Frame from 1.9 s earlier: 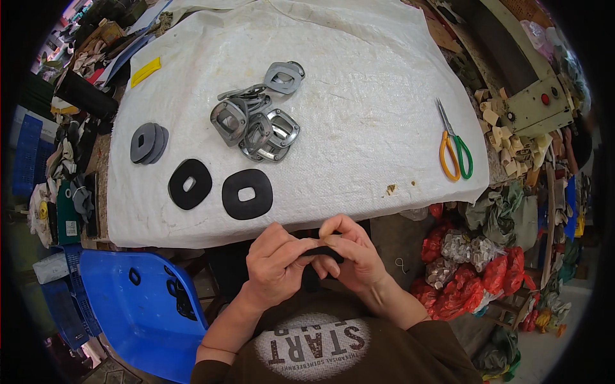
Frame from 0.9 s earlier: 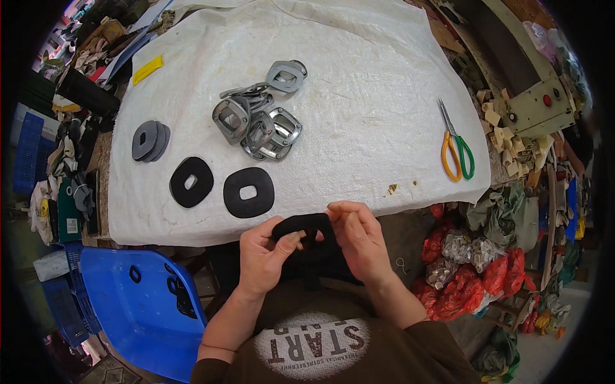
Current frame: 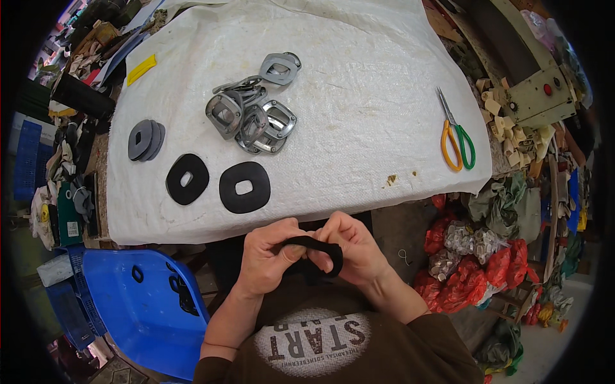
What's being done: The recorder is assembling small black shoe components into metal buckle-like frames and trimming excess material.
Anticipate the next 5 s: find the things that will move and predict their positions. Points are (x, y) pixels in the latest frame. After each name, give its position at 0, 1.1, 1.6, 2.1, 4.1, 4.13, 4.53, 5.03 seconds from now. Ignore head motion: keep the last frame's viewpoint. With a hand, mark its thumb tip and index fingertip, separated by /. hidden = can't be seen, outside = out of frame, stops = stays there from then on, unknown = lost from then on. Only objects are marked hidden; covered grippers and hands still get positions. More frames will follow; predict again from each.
black fabric-covered buckle frame: (312, 252) (306, 242) (305, 243) (304, 241) (302, 232) (303, 232) (301, 232) (305, 238)
left hand: (306, 250)/(313, 241) (303, 240)/(303, 241) (307, 244)/(306, 236) (309, 242)/(308, 237) (290, 221)/(293, 225) (291, 222)/(294, 225) (297, 229)/(296, 226) (307, 238)/(305, 229)
right hand: (340, 239)/(325, 243) (342, 234)/(333, 232) (337, 224)/(326, 234) (335, 227)/(328, 235) (342, 214)/(314, 217) (341, 214)/(314, 218) (329, 227)/(326, 233) (335, 222)/(327, 233)

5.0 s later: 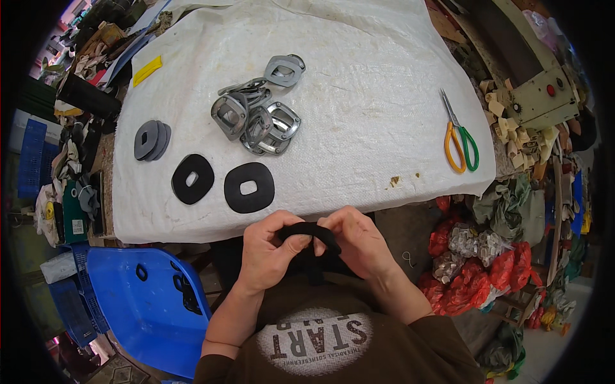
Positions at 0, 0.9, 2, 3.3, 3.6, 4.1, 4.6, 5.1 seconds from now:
black fabric-covered buckle frame: (309, 237) (306, 238) (320, 213) (312, 232) (311, 231) (310, 239) (309, 236) (315, 245)
left hand: (311, 237)/(309, 228) (316, 243)/(312, 234) (305, 215)/(304, 213) (305, 232)/(305, 230) (305, 231)/(300, 227) (308, 242)/(302, 228) (311, 237)/(305, 225) (318, 241)/(312, 231)
right hand: (339, 222)/(330, 232) (336, 233)/(335, 238) (345, 219)/(336, 217) (341, 221)/(333, 225) (342, 226)/(336, 229) (338, 238)/(326, 230) (337, 228)/(325, 232) (334, 232)/(318, 224)

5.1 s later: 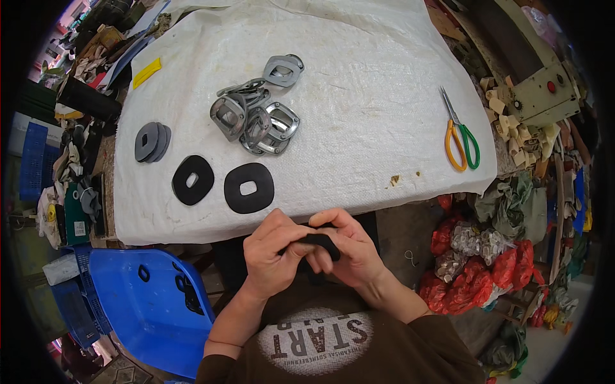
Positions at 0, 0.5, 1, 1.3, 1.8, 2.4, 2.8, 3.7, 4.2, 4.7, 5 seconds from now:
black fabric-covered buckle frame: (313, 245) (313, 221) (311, 232) (317, 244) (317, 248) (318, 236) (321, 236) (320, 238) (317, 234) (318, 246) (324, 258)
left hand: (316, 241)/(311, 231) (302, 219)/(298, 212) (304, 232)/(308, 231) (305, 236)/(310, 234) (305, 242)/(309, 240) (312, 240)/(307, 231) (303, 241)/(310, 231) (308, 242)/(311, 233) (310, 238)/(310, 237) (315, 246)/(314, 242) (320, 258)/(319, 253)
right hand: (333, 232)/(316, 224) (327, 227)/(331, 231) (339, 227)/(337, 232) (347, 229)/(342, 238) (346, 235)/(338, 246) (351, 222)/(336, 225) (333, 240)/(343, 233) (331, 240)/(338, 236) (342, 230)/(336, 231) (346, 236)/(341, 241) (345, 250)/(335, 248)

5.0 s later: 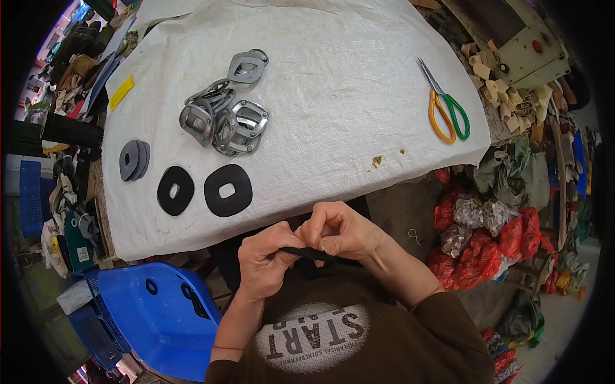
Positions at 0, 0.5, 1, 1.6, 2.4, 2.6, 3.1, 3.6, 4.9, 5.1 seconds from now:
black fabric-covered buckle frame: (307, 254) (300, 239) (302, 240) (301, 242) (301, 235) (296, 229) (304, 229) (303, 224) (284, 218) (292, 223)
left hand: (302, 255)/(303, 249) (297, 243)/(299, 238) (302, 241)/(296, 236) (304, 244)/(298, 237) (304, 238)/(302, 235) (300, 231)/(298, 228) (307, 231)/(300, 221) (298, 223)/(298, 210) (271, 219)/(278, 194) (278, 223)/(287, 201)
right hand: (327, 244)/(318, 243) (326, 233)/(324, 235) (319, 222)/(321, 226) (313, 229)/(318, 231) (317, 238)/(302, 227) (313, 229)/(303, 222) (316, 220)/(319, 214) (316, 217)/(323, 216) (317, 229)/(325, 189) (311, 231)/(298, 221)

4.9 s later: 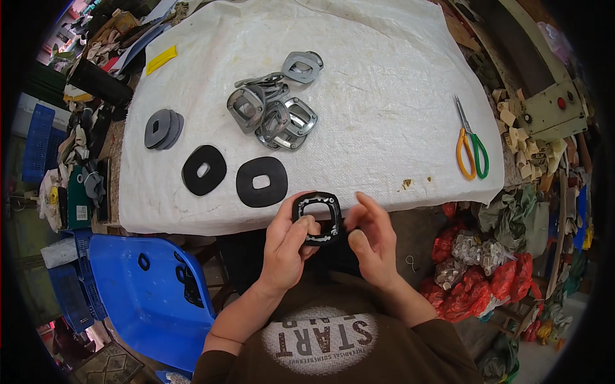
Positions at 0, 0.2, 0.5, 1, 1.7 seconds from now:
black fabric-covered buckle frame: (317, 219) (323, 225) (324, 227) (325, 245) (334, 250)
left hand: (307, 217)/(314, 195) (312, 223)/(321, 203) (315, 226)/(324, 214) (321, 223)/(317, 243) (323, 233)/(330, 242)
right hand: (348, 235)/(363, 199) (341, 235)/(328, 225) (346, 218)/(335, 221) (337, 232)/(331, 241) (336, 231)/(335, 236)

